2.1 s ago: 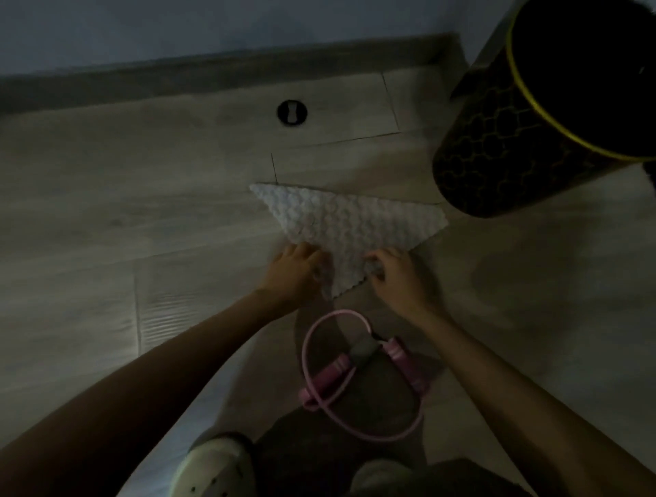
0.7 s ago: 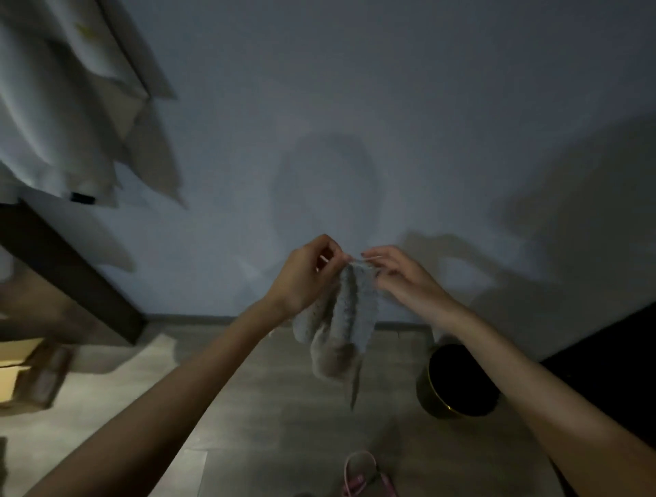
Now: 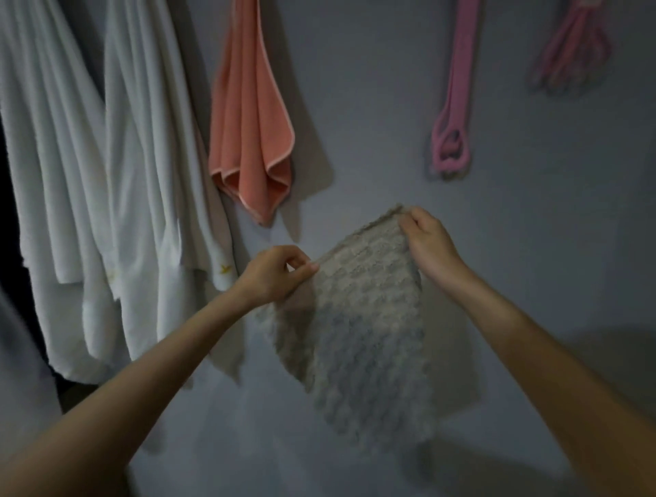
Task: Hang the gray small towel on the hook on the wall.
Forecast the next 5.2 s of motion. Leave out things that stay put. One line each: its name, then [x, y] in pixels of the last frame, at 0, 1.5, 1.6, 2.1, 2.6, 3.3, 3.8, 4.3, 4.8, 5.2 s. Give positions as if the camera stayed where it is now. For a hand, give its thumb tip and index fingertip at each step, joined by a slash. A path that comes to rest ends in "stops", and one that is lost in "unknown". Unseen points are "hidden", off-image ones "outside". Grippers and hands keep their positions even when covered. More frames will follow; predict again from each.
small gray textured towel: [357, 333] [347, 61] [351, 42] [352, 15] [350, 8] [354, 14] outside stops
left hand: [320, 263]/[311, 272] outside outside outside outside outside [341, 4]/outside [310, 43]/outside [389, 127]/[378, 46] outside
right hand: [400, 215]/[405, 231] outside outside outside outside outside [380, 6]/outside [376, 49]/outside [483, 173]/[481, 109] outside

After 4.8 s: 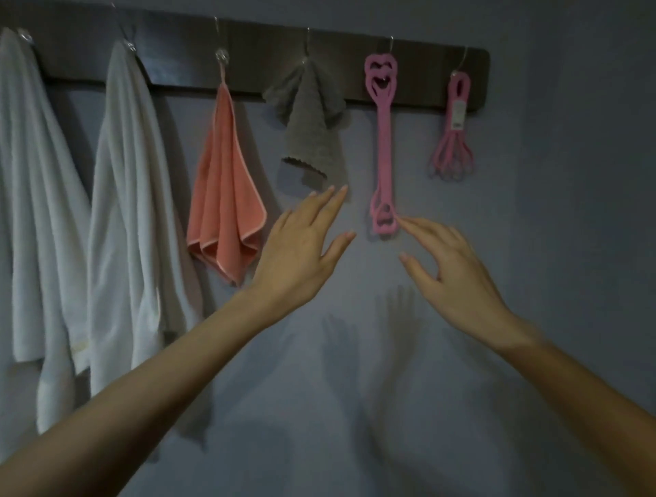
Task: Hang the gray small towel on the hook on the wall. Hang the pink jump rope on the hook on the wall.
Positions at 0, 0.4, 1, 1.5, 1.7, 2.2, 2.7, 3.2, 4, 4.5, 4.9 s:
pink jump rope with handles: hidden hidden outside outside outside outside outside outside outside outside [536, 360]
left hand: [352, 233]/[340, 187] [531, 414]/[504, 349] outside outside outside outside outside outside outside [476, 346]/[469, 349] [492, 216]/[488, 220]
right hand: [405, 256]/[399, 219] [611, 450]/[585, 387] outside outside outside outside outside outside outside [520, 337]/[521, 332] [536, 195]/[534, 194]

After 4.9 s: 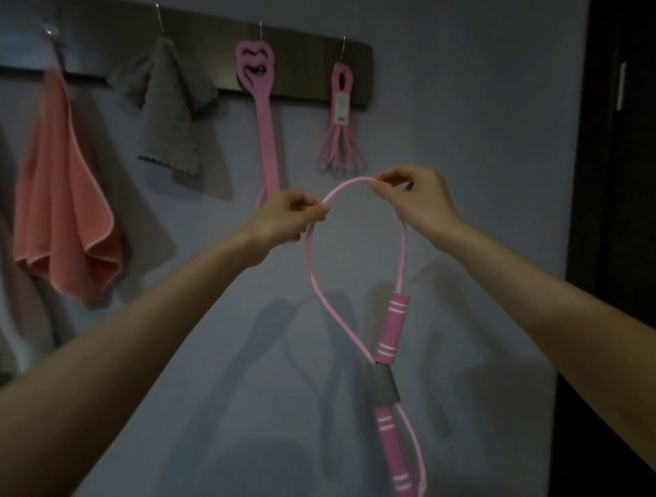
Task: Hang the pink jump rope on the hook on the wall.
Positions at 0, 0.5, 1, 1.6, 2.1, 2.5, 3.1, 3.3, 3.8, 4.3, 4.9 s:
pink jump rope with handles: [381, 364] [347, 241] [338, 219] [305, 214] [295, 214] [319, 196] [339, 192] [333, 185] [352, 144] [347, 160] [332, 173]
bundled pink band with label: [341, 118] [341, 118] [341, 118] [338, 119] [351, 108] [371, 117] [375, 132] [373, 131] [373, 84] [381, 102] [358, 110]
left hand: [327, 206]/[326, 211] [332, 108]/[331, 113] [320, 104]/[321, 106] [304, 104]/[303, 104] [303, 108]/[302, 110] [320, 92]/[318, 90] [330, 85]/[329, 88] [325, 81]/[323, 82] [330, 42]/[329, 45] [330, 65]/[326, 56] [324, 98]/[323, 78]
right hand: [372, 181]/[374, 181] [365, 103]/[365, 101] [349, 100]/[349, 98] [327, 100]/[346, 77] [344, 86]/[354, 61] [354, 92]/[375, 77] [360, 104]/[363, 105] [362, 104]/[362, 101] [358, 60]/[360, 57] [364, 78]/[372, 75] [339, 74]/[356, 57]

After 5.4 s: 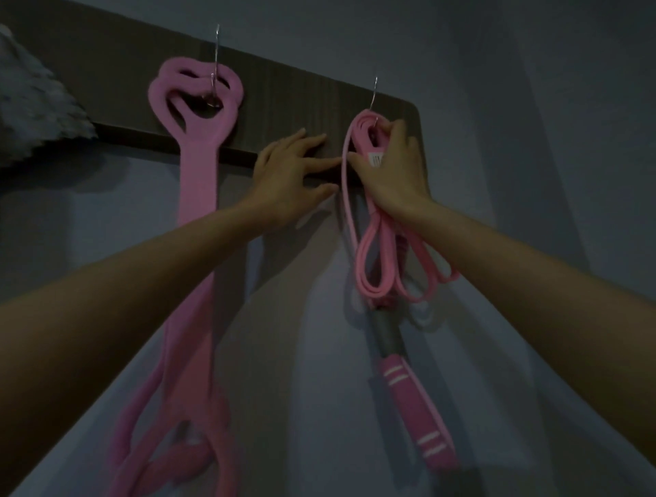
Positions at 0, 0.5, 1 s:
left hand: [334, 184]/[344, 150] [322, 190]/[329, 156] [310, 250]/[316, 209]
right hand: [350, 152]/[381, 127] [348, 218]/[373, 172] [343, 314]/[375, 261]

